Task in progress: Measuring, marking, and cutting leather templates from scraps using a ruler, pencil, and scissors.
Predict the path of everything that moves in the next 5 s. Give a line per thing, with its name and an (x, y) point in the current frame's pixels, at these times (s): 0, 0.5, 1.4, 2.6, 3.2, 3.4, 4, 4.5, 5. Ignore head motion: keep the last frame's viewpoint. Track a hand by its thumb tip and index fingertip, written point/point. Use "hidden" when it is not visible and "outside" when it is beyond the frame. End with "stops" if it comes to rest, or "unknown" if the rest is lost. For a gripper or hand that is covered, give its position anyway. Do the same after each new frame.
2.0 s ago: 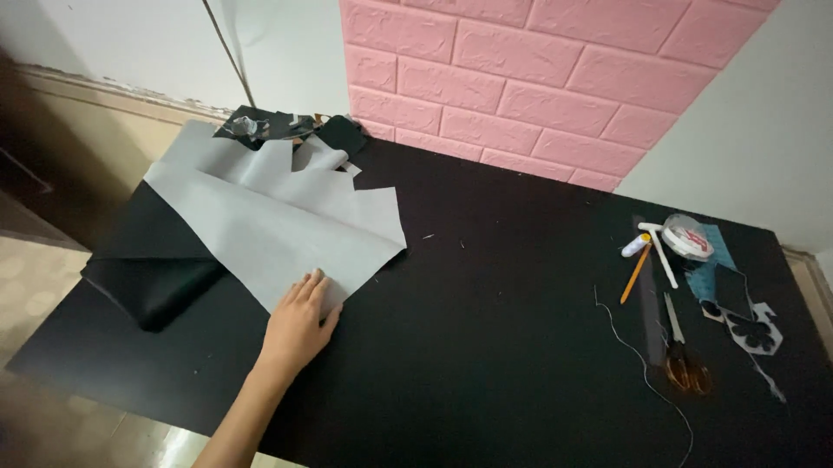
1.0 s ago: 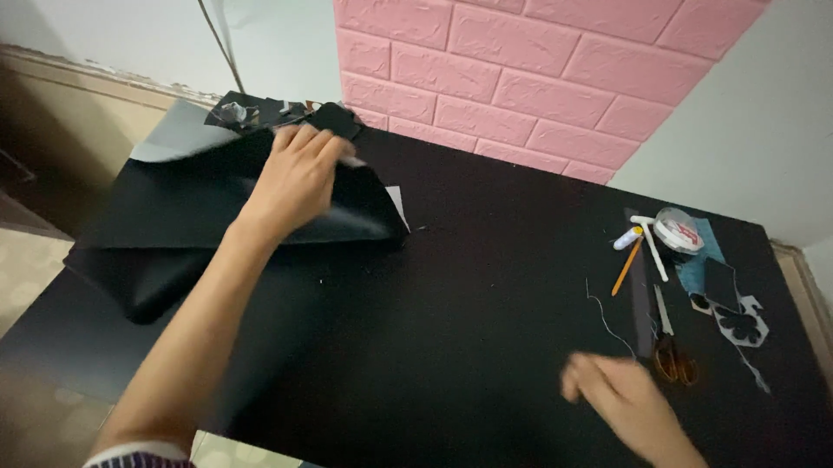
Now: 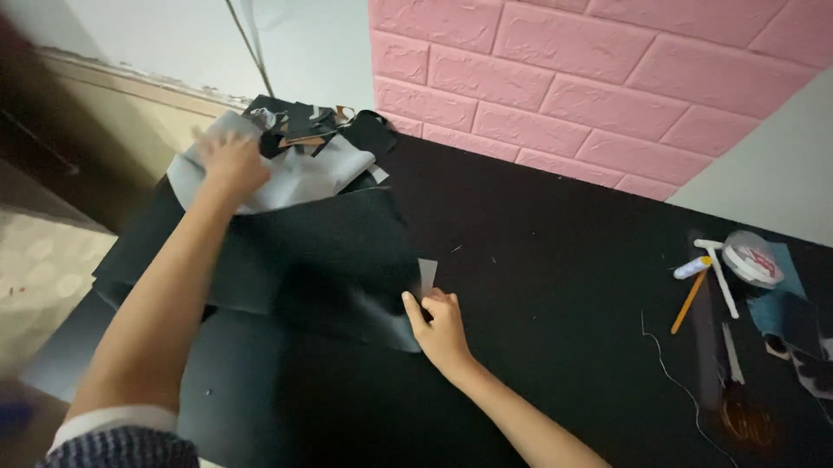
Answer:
large black leather sheet with grey backing: (273, 254) (292, 246) (269, 252) stops
tan leather scrap with cutouts: (308, 142) (331, 136) (385, 123) (514, 373) (524, 377) stops
orange pencil: (689, 302) (689, 302) (689, 302) (689, 302) (689, 302) (696, 303) outside (816, 438) (757, 384)
left hand: (267, 167)/(257, 143) (280, 127)/(284, 129) (362, 101)/(369, 98) outside/(523, 423) (519, 460)/(535, 408) (511, 448)/(532, 398) (506, 444)/(525, 405) (502, 443)/(524, 408) (498, 440)/(519, 401)
right hand: (401, 297)/(424, 328) (418, 290)/(420, 298) (459, 284)/(453, 270) (768, 411)/(761, 400) (749, 334)/(745, 336) (700, 301)/(713, 331) (827, 392)/outside (819, 422)/(807, 399) (716, 384)/(739, 365)

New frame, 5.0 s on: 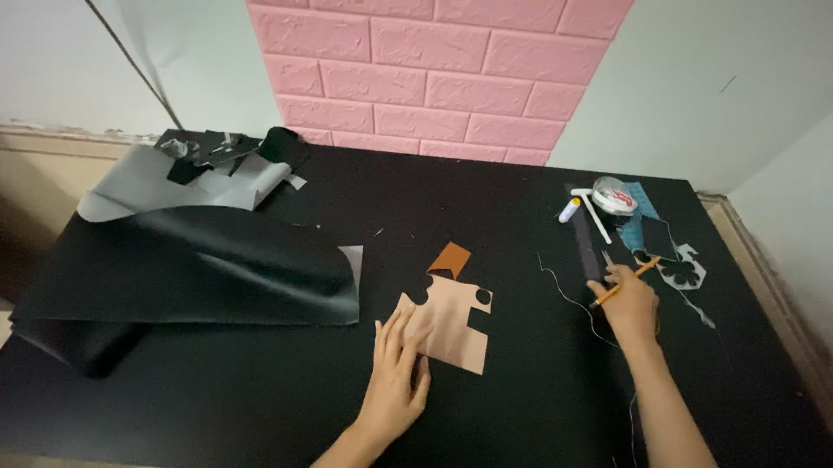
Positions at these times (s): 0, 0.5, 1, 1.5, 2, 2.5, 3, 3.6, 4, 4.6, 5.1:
orange pencil: (625, 282) (626, 278) (627, 274) (622, 274) (605, 239) (606, 212) (602, 218) (595, 209) (591, 211) (598, 233) (585, 229)
translucent ruler: (584, 247) (590, 246) (589, 249) (585, 247) (581, 250) (581, 250) (581, 250) (581, 250) (581, 250) (572, 240) (560, 236)
white glue stick with yellow end: (569, 211) (569, 211) (569, 211) (569, 211) (569, 211) (569, 211) (569, 211) (563, 205) (530, 211) stops
right hand: (592, 286)/(606, 269) (597, 289)/(609, 269) (598, 291)/(612, 289) (586, 295)/(603, 286) (577, 246)/(590, 233) (582, 225)/(600, 210) (580, 226)/(597, 216) (571, 209)/(579, 197) (570, 221)/(590, 208) (567, 241)/(587, 233) (558, 243)/(579, 228)

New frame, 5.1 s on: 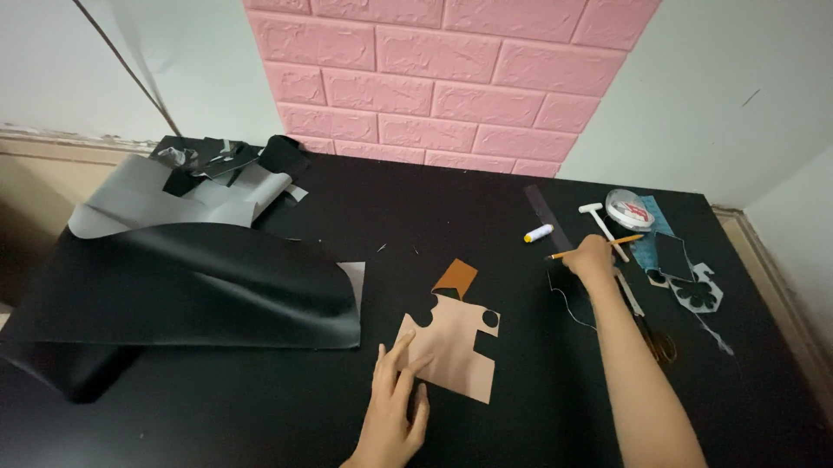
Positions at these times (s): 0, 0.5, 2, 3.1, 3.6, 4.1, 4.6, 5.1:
tan leather scrap with cutouts: (450, 342) (453, 343) (449, 343) (449, 343) (449, 343) (449, 343) (447, 345) (438, 365)
orange pencil: (595, 247) (594, 238) (624, 217) (655, 258) (598, 307) (526, 363) (514, 387) (564, 359)
translucent ruler: (568, 254) (569, 236) (380, 360) (389, 363) (387, 401) (394, 388) (490, 347) (545, 322)
white glue stick with yellow end: (538, 234) (538, 234) (599, 221) (605, 224) stops
left hand: (427, 391)/(436, 355) (433, 385)/(438, 347) (381, 334)/(415, 340) (389, 340)/(423, 347) (384, 387)/(427, 388) (380, 379)/(420, 359) (443, 423)/(441, 376) (423, 444)/(421, 406)
right hand: (566, 262)/(588, 247) (562, 244)/(563, 224) (604, 213)/(603, 202) (627, 256)/(624, 238) (581, 299)/(586, 272) (502, 364)/(493, 334) (511, 407)/(506, 358) (560, 377)/(562, 332)

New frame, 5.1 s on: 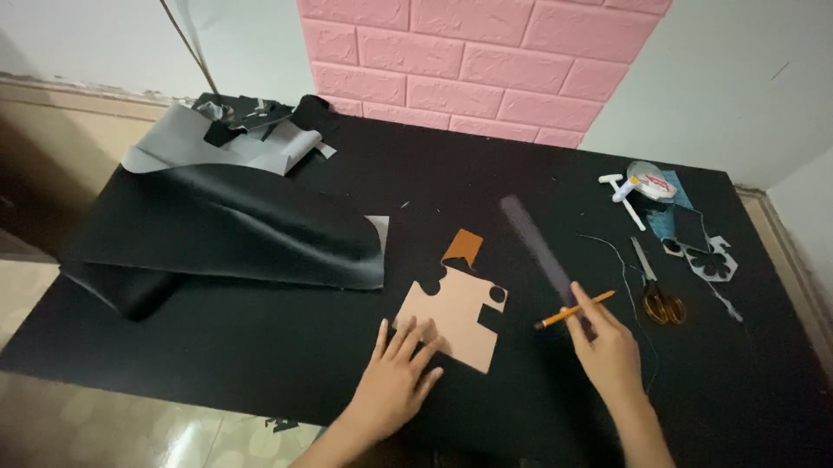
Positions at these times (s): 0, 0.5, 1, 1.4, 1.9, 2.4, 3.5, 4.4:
tan leather scrap with cutouts: (454, 312) (458, 328) (458, 323) (464, 307) (470, 305) (472, 303) (470, 313) (470, 313)
orange pencil: (574, 309) (555, 292) (495, 250) (620, 354) (615, 358) (618, 360) (494, 444) (571, 434)
translucent ruler: (557, 279) (549, 294) (551, 299) (548, 295) (558, 303) (555, 301) (434, 330) (454, 330)
left hand: (438, 376)/(438, 344) (452, 380)/(461, 332) (466, 387)/(454, 343) (466, 387)/(455, 346) (434, 377)/(427, 333) (446, 382)/(444, 333) (419, 372)/(425, 334) (367, 314)/(364, 277)
right hand: (569, 325)/(574, 285) (533, 288)/(530, 264) (481, 255)/(474, 236) (579, 357)/(602, 328) (580, 368)/(619, 338) (581, 367)/(620, 336) (465, 429)/(464, 411) (558, 424)/(542, 406)

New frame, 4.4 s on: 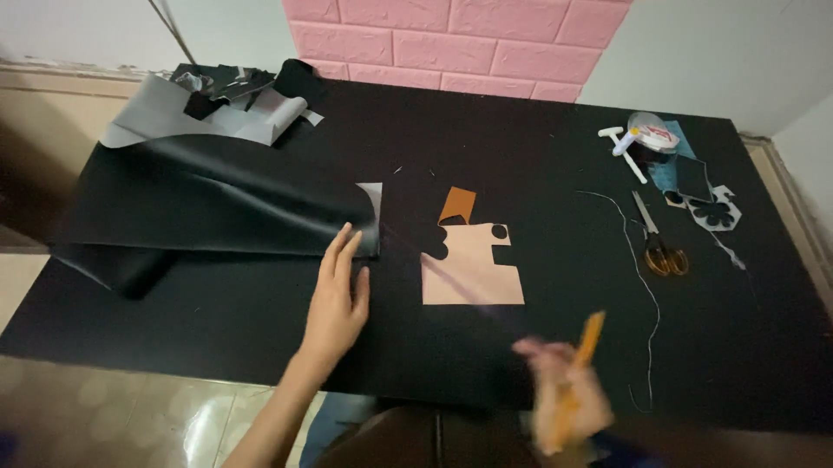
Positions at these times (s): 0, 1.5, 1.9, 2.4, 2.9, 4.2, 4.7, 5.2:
orange pencil: (575, 380) (567, 292) (567, 293) (567, 295) (567, 295) (565, 295) (565, 294) (517, 239)
translucent ruler: (456, 286) (493, 276) (492, 273) (492, 274) (493, 273) (496, 273) stops
left hand: (367, 272)/(361, 235) (465, 331)/(464, 300) (464, 329)/(464, 300) (464, 329)/(464, 299) (464, 330)/(465, 299) (465, 328)/(467, 294) (471, 310)/(467, 286) (469, 310)/(467, 283)
right hand: (562, 371)/(546, 354) (540, 295)/(539, 271) (544, 293)/(542, 270) (544, 295)/(541, 274) (545, 295)/(543, 273) (544, 292)/(543, 269) (546, 287)/(548, 278) (473, 223)/(467, 238)

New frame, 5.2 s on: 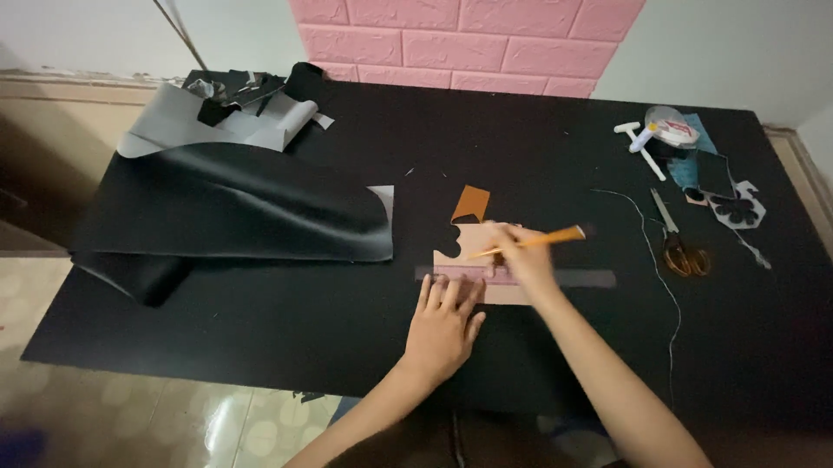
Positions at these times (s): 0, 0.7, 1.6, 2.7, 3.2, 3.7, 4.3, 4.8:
orange pencil: (531, 242) (485, 236) (456, 222) (528, 223) (562, 232) (508, 219) (561, 231) (537, 230)
right hand: (486, 227)/(480, 242) (453, 228)/(456, 248) (436, 240)/(455, 249) (503, 242)/(512, 253) (530, 241)/(540, 259) (495, 235)/(506, 251) (529, 231)/(531, 260) (504, 241)/(512, 260)

